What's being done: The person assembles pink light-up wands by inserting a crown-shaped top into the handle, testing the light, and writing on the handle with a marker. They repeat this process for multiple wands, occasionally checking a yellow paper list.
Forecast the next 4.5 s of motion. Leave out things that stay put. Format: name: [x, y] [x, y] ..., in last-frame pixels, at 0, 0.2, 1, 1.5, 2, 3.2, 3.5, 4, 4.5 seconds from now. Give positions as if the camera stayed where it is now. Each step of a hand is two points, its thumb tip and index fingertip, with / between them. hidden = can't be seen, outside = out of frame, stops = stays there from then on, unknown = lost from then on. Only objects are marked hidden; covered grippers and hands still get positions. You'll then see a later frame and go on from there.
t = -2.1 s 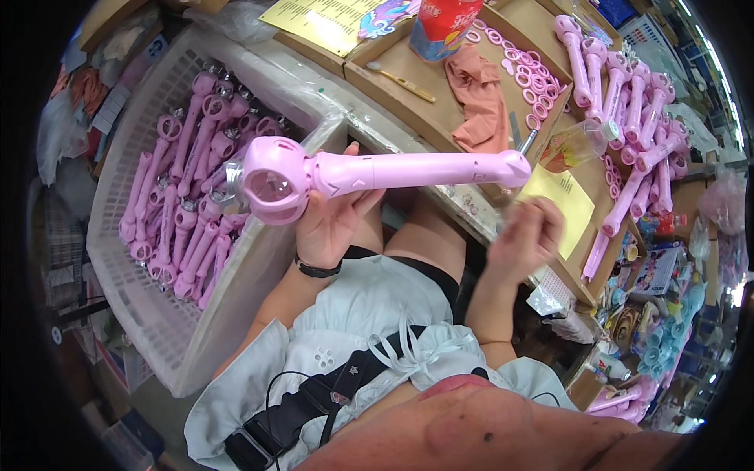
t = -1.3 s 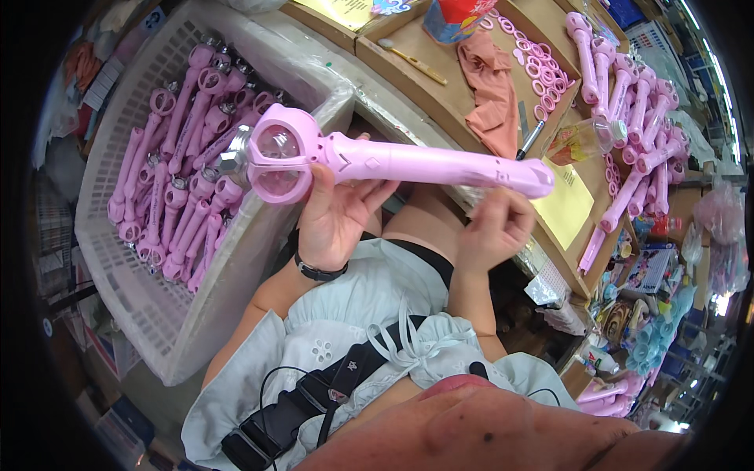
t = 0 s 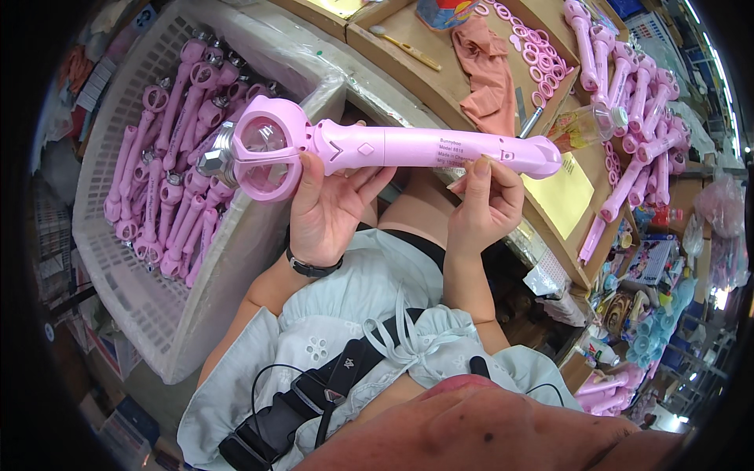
pink wand with silver crown: [377, 148] [376, 148] [376, 149] [375, 149] [372, 151] [377, 66] [369, 89] [394, 81] [374, 102]

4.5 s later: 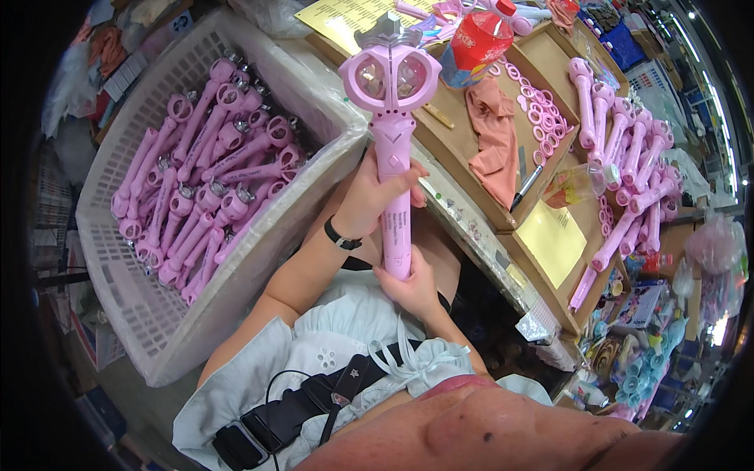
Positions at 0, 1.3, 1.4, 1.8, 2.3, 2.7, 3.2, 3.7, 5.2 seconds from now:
pink wand with silver crown: [394, 153] [398, 171] [398, 173] [446, 161] [644, 131] [622, 107] [607, 90] [597, 85] [597, 85]
left hand: [412, 174]/[406, 142] [404, 185]/[403, 165] [394, 178]/[407, 167] [364, 130]/[393, 126] [347, 178]/[356, 175] [338, 193]/[345, 194] [348, 199]/[354, 200] [348, 204]/[355, 204] [148, 201]/[155, 212]
right hand: [377, 269]/[389, 251] [373, 285]/[383, 264] [374, 288]/[382, 267] [412, 292]/[418, 257] [619, 145]/[616, 148] [599, 118]/[598, 119] [589, 99]/[589, 100] [594, 100]/[596, 101] [585, 248]/[589, 233]

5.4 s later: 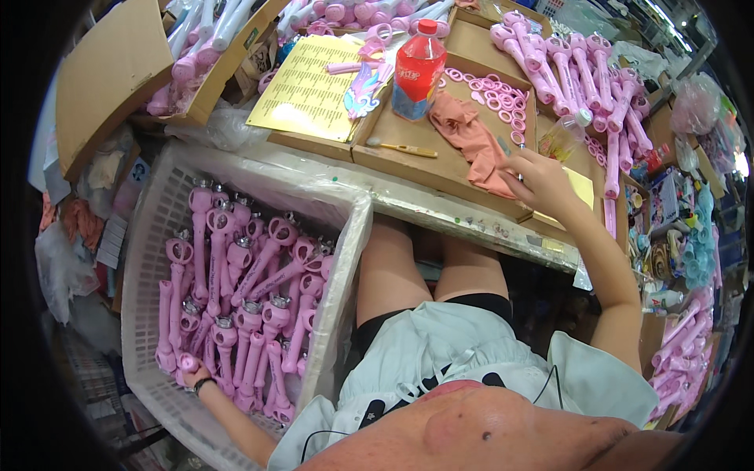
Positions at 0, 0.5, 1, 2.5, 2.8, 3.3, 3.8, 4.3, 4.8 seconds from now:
pink wand with silver crown: [188, 365] [229, 289] [493, 210] [353, 242] [373, 245] [397, 243] [431, 258] [447, 261] [459, 273]
salmon-colored cloth: [474, 144] [502, 152] [466, 195] [468, 295] [449, 325] [499, 233] [502, 205] [512, 183] [444, 166]
left hand: [180, 365]/[178, 358] [343, 349]/[327, 329] [476, 303]/[467, 267] [289, 265]/[340, 203] [294, 234]/[364, 188] [395, 221]/[396, 215] [454, 261]/[420, 221] [467, 262]/[447, 232] [456, 265]/[477, 249]
right hand: [507, 180]/[507, 170] [539, 155]/[535, 139] [523, 179]/[487, 190] [451, 311]/[448, 284] [477, 299]/[448, 300] [499, 261]/[483, 213] [477, 201]/[462, 186] [509, 181]/[479, 172] [514, 167]/[464, 163]

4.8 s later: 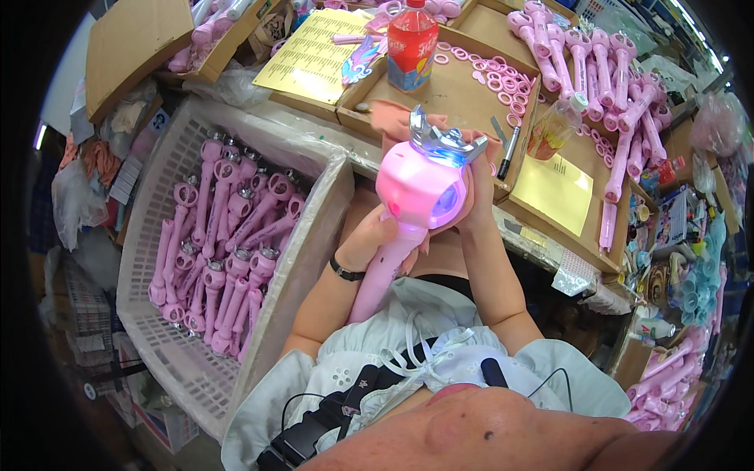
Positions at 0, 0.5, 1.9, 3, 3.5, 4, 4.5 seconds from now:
pink wand with silver crown: [403, 233] [392, 213] [384, 234] [402, 225] [414, 231] [416, 240] [420, 238]
salmon-colored cloth: [398, 125] [439, 172] [454, 83] [452, 98] stops
left hand: [391, 220]/[428, 213] [374, 185]/[404, 194] [358, 200]/[402, 219] [357, 214]/[386, 172] [384, 226]/[393, 187] [390, 231]/[370, 176] [379, 231]/[395, 185]
right hand: [479, 135]/[430, 128] [440, 183]/[415, 172] [472, 52]/[475, 45] [418, 235]/[407, 250] [431, 238]/[418, 261] [448, 236]/[424, 282] [451, 256]/[423, 275]

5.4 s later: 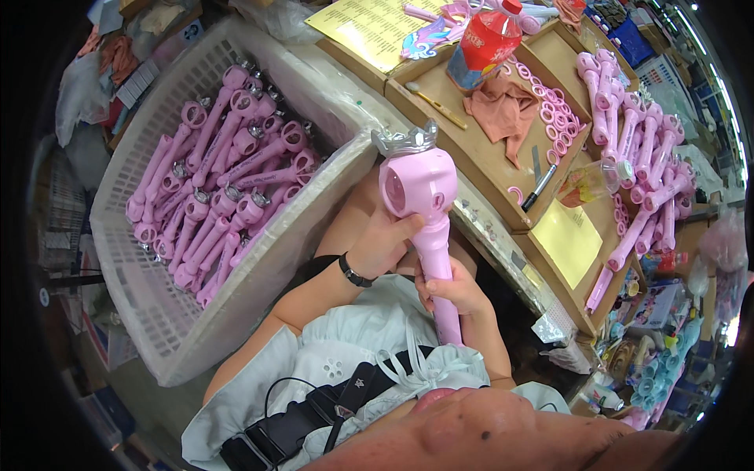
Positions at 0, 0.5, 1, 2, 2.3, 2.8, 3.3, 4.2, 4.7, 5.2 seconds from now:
pink wand with silver crown: [430, 238] [352, 165] [355, 166] [416, 159] [473, 178] [488, 200] [483, 207] stops
small metal blade: hidden [518, 260] [518, 260] [518, 260] [518, 260] [518, 260] [479, 244] [494, 229] [472, 234] [478, 232]
left hand: [426, 218]/[418, 171] [267, 120]/[330, 93] [270, 125]/[325, 95] [390, 127]/[421, 121] [474, 213]/[476, 193] [451, 248]/[471, 233] [454, 243]/[467, 240] [454, 240]/[470, 240] [453, 239]/[470, 241] [459, 242]/[470, 240]
right hand: [427, 285]/[415, 265] [434, 289]/[457, 242] [434, 283]/[457, 244] [465, 287]/[410, 276] [422, 305]/[433, 268] [511, 280]/[525, 272] [490, 254]/[496, 250] [501, 235]/[505, 232] [488, 240]/[492, 242] [490, 238]/[493, 238]

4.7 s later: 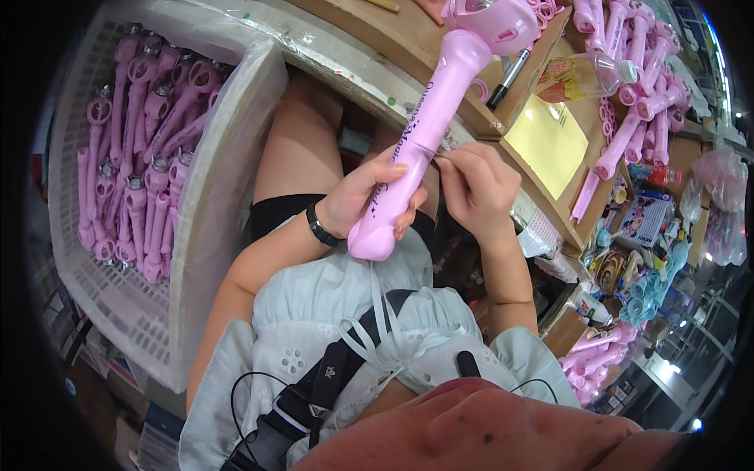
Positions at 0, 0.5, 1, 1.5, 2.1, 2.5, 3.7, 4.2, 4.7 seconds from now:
small metal blade: [424, 150] [432, 145] [458, 128] [459, 130] [442, 137] [425, 149] [445, 130] [427, 148] [428, 143]
left hand: [398, 163]/[423, 158] [406, 167]/[423, 156] [411, 168]/[424, 156] [411, 172]/[425, 157] [407, 168]/[422, 155] [402, 165]/[423, 155] [396, 159]/[420, 153] stops
right hand: [446, 157]/[453, 160] [449, 154]/[454, 155] [461, 144]/[469, 143] [465, 146]/[474, 147] [454, 151]/[462, 152] [447, 157]/[455, 158] [455, 145]/[465, 144] [439, 159]/[447, 153] [437, 157]/[450, 148]

